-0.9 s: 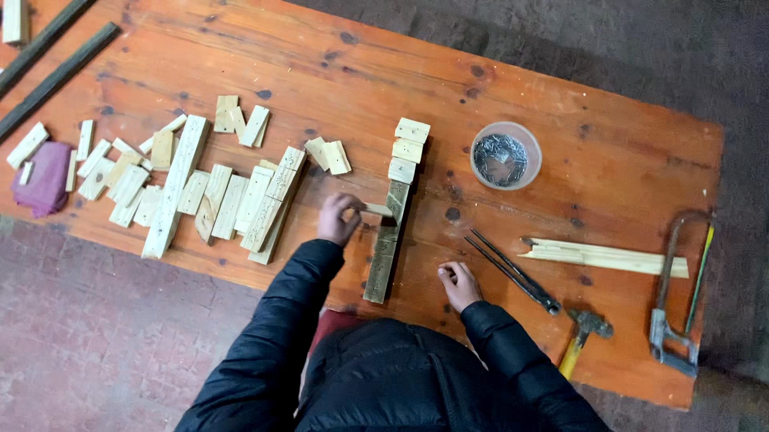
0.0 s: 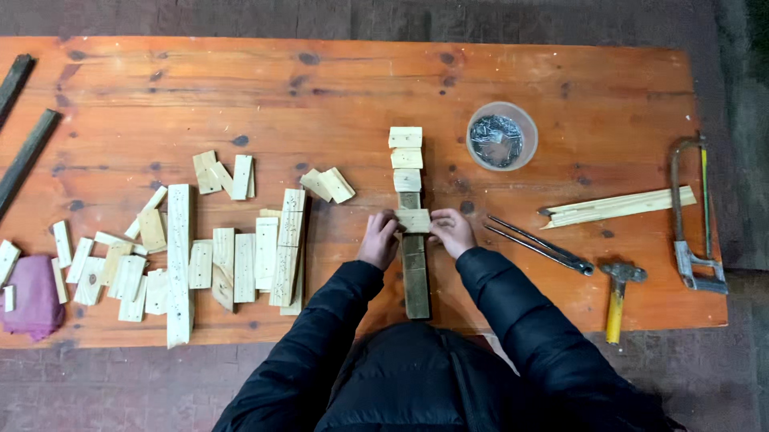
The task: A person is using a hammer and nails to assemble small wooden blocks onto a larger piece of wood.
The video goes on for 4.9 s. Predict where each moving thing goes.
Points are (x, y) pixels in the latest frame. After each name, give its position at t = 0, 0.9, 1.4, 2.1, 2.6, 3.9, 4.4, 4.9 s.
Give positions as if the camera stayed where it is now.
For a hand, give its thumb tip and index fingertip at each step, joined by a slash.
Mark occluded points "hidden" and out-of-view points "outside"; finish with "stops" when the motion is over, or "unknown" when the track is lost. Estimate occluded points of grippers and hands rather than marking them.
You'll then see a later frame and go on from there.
left hand: (394, 234)/(399, 232) (389, 201)/(390, 210) (390, 200)/(386, 214) (392, 198)/(390, 207) (383, 237)/(386, 236) (381, 282)/(383, 264) (381, 273)/(384, 263) (379, 274)/(384, 265)
right hand: (429, 227)/(433, 213) (426, 207)/(431, 204) (423, 211)/(427, 207) (427, 209)/(429, 204) (485, 228)/(487, 223) (492, 152)/(489, 148) (486, 154)/(486, 156) (481, 152)/(481, 153)

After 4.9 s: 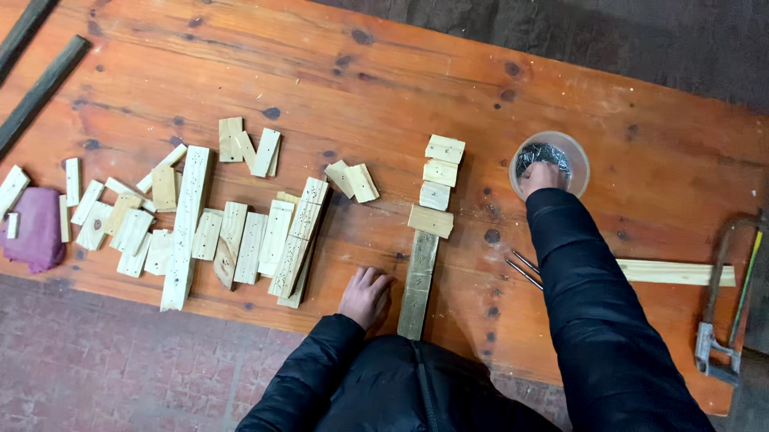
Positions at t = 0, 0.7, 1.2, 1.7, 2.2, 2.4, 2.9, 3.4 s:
small metal nail: hidden hidden (449, 208) (438, 219) (437, 218) (438, 219) stops
left hand: (385, 287)/(393, 280) (385, 290)/(388, 285) (407, 264)/(412, 254) (419, 253)/(427, 232) (418, 250)/(425, 235) (418, 251)/(425, 234) (416, 252)/(424, 236) (423, 239)/(425, 233)
right hand: (523, 179)/(522, 180) (529, 179)/(529, 180) (454, 207)/(455, 200) (439, 221)/(439, 217) (441, 221)/(441, 218) (440, 223)/(441, 219) stops

